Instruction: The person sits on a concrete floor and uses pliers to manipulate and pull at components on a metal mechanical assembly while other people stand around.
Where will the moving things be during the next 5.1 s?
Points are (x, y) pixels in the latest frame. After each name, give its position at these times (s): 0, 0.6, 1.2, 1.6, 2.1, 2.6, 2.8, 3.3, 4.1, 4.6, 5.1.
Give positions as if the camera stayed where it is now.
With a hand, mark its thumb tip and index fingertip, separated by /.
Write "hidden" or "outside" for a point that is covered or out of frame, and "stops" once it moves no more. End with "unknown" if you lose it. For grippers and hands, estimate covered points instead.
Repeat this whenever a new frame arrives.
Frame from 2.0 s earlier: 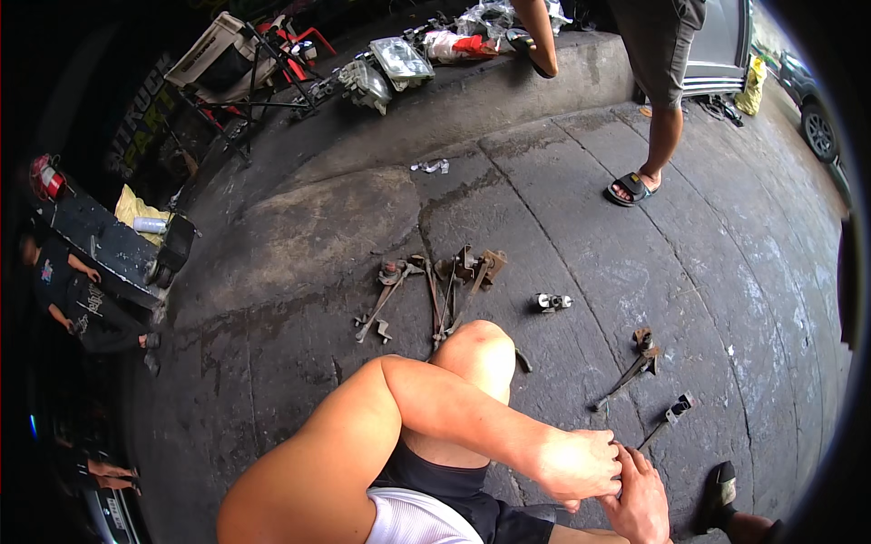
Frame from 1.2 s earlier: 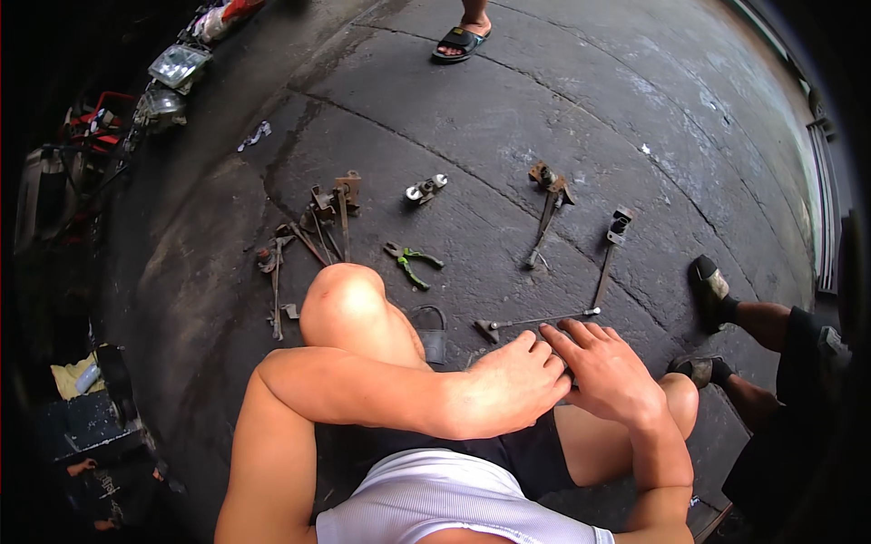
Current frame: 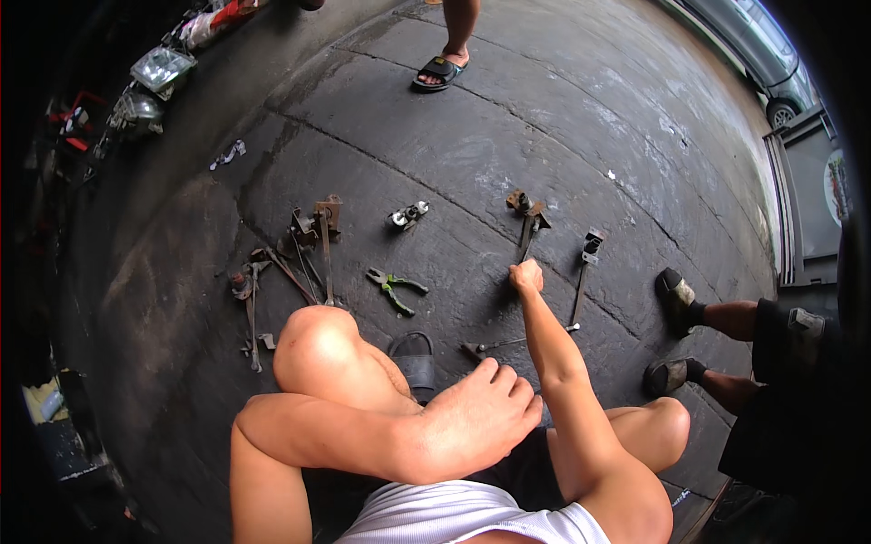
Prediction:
rusty sensor with short linkage arm: (528, 220) (504, 241) stops
black sensor with long L-shaped linkage: (584, 273) (589, 269) (578, 270) (539, 250) (546, 256) stops
left hand: (505, 442)/(525, 406) (516, 449)/(552, 405) (523, 446)/(554, 406) (518, 453)/(540, 424) (523, 440)/(545, 409) (523, 431)/(542, 401) (525, 429)/(542, 399) (528, 355)/(530, 309) (389, 164)/(374, 162) (399, 168)/(385, 165) (400, 218)/(399, 208)
right hand: (508, 267)/(523, 268) (543, 275)/(562, 282) (571, 298)/(575, 301) (548, 280)/(555, 275) (492, 261)/(497, 246) (416, 312)/(414, 292) (415, 318)/(412, 298) (433, 311)/(430, 293) (426, 333)/(425, 307) (429, 336)/(428, 308) (419, 336)/(422, 309)

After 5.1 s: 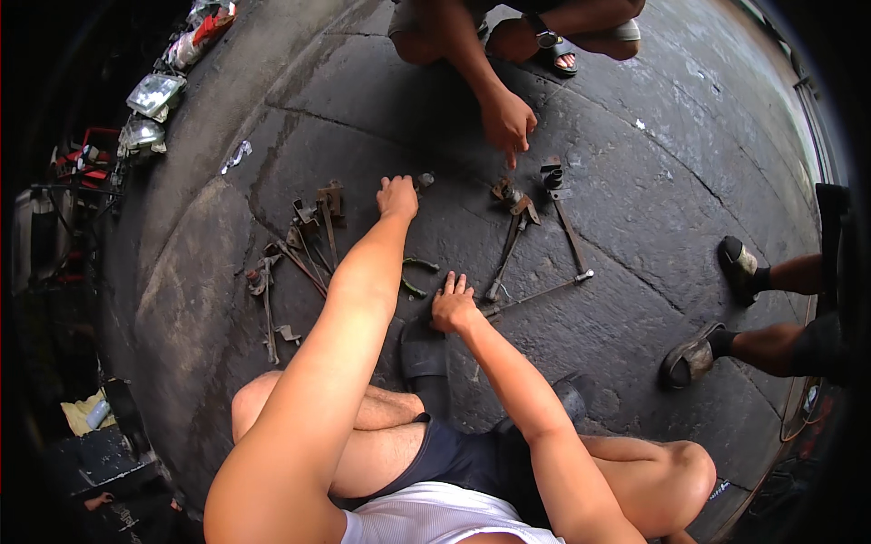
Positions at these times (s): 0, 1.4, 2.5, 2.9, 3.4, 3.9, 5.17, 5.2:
small silver and black sensor: (418, 184) (467, 205) stops
left hand: (408, 194)/(407, 183) (468, 217)/(457, 215) (466, 342)/(475, 311) (468, 336)/(470, 308) (465, 336)/(468, 313) (465, 335)/(463, 321) stops
right hand: (438, 316)/(442, 287) (471, 311)/(471, 283) (496, 221)/(528, 192) (545, 196)/(571, 173) (510, 236)/(522, 195) (623, 319)/(608, 294) (622, 346)/(621, 326) (624, 346)/(622, 326)

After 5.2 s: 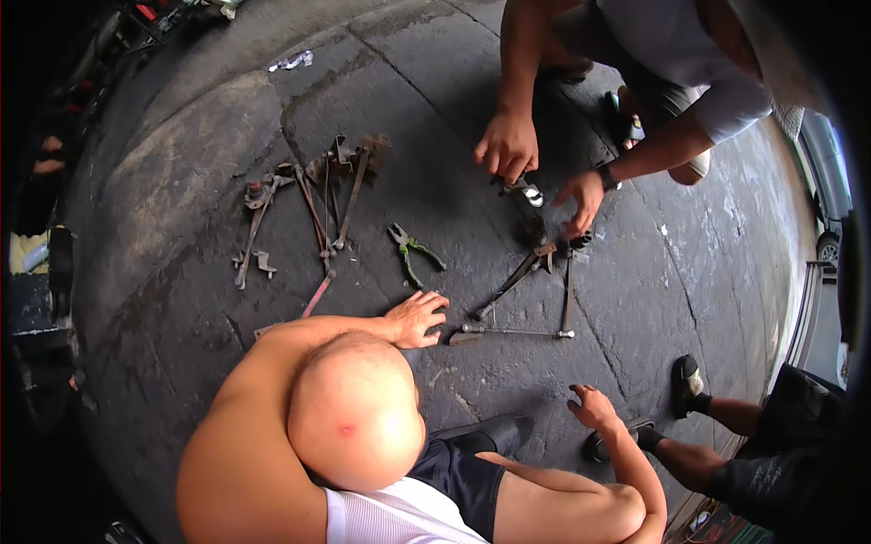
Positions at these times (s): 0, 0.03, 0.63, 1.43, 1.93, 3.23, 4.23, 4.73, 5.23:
left hand: (436, 336)/(438, 322) (436, 338)/(438, 323) (436, 335)/(440, 321) (436, 332)/(439, 319) (467, 212)/(467, 203) (492, 451)/(567, 409) (504, 449)/(576, 408) (515, 443)/(583, 405) (513, 451)/(598, 413)
right hand: (567, 405)/(571, 387) (569, 406)/(573, 388) (571, 406)/(574, 389) (580, 398)/(585, 381) (562, 332)/(565, 305) (574, 354)/(577, 336) (577, 349)/(580, 331) unknown

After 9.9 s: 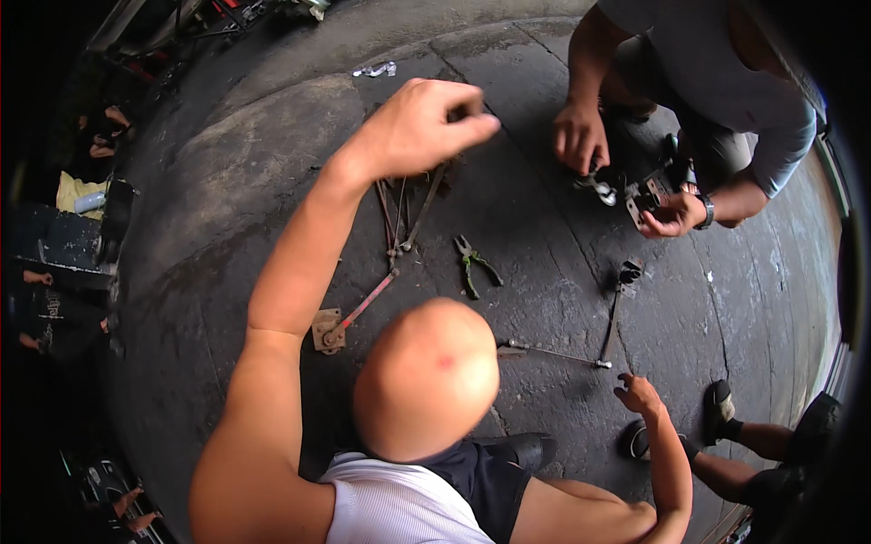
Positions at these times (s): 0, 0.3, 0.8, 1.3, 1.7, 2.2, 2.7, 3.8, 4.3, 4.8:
rusty bracket-plate sensor with linkage: (444, 173) (444, 173) (452, 168) (456, 166) (456, 166) (463, 168) (448, 170) (367, 189) (376, 195) (385, 196)
left hand: (490, 144)/(465, 142) (445, 215)/(430, 184) (467, 222)/(456, 184) (471, 205)/(454, 168) (464, 192)/(443, 161) (468, 193)/(456, 151) (447, 170)/(446, 149) (339, 177)/(376, 164) (352, 180)/(389, 172) (362, 181)/(398, 176)
right hand: (614, 392)/(620, 377) (612, 418)/(619, 405) (608, 431)/(614, 420) (613, 419)/(619, 406) (612, 419)/(619, 407) (613, 419)/(620, 406) (608, 426)/(615, 413) (383, 244)/(390, 188) (468, 336)/(467, 320) (493, 332)/(492, 314)

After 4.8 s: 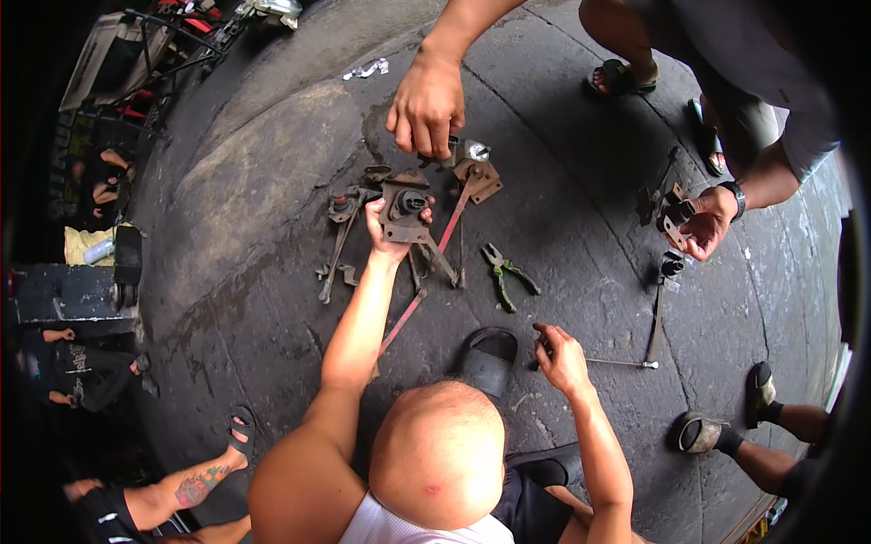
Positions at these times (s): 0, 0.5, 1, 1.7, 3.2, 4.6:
left hand: (377, 197)/(417, 185) (375, 199)/(409, 187) (379, 194)/(413, 182) (379, 195)/(413, 186) (377, 190)/(407, 180) (437, 187)/(410, 183)

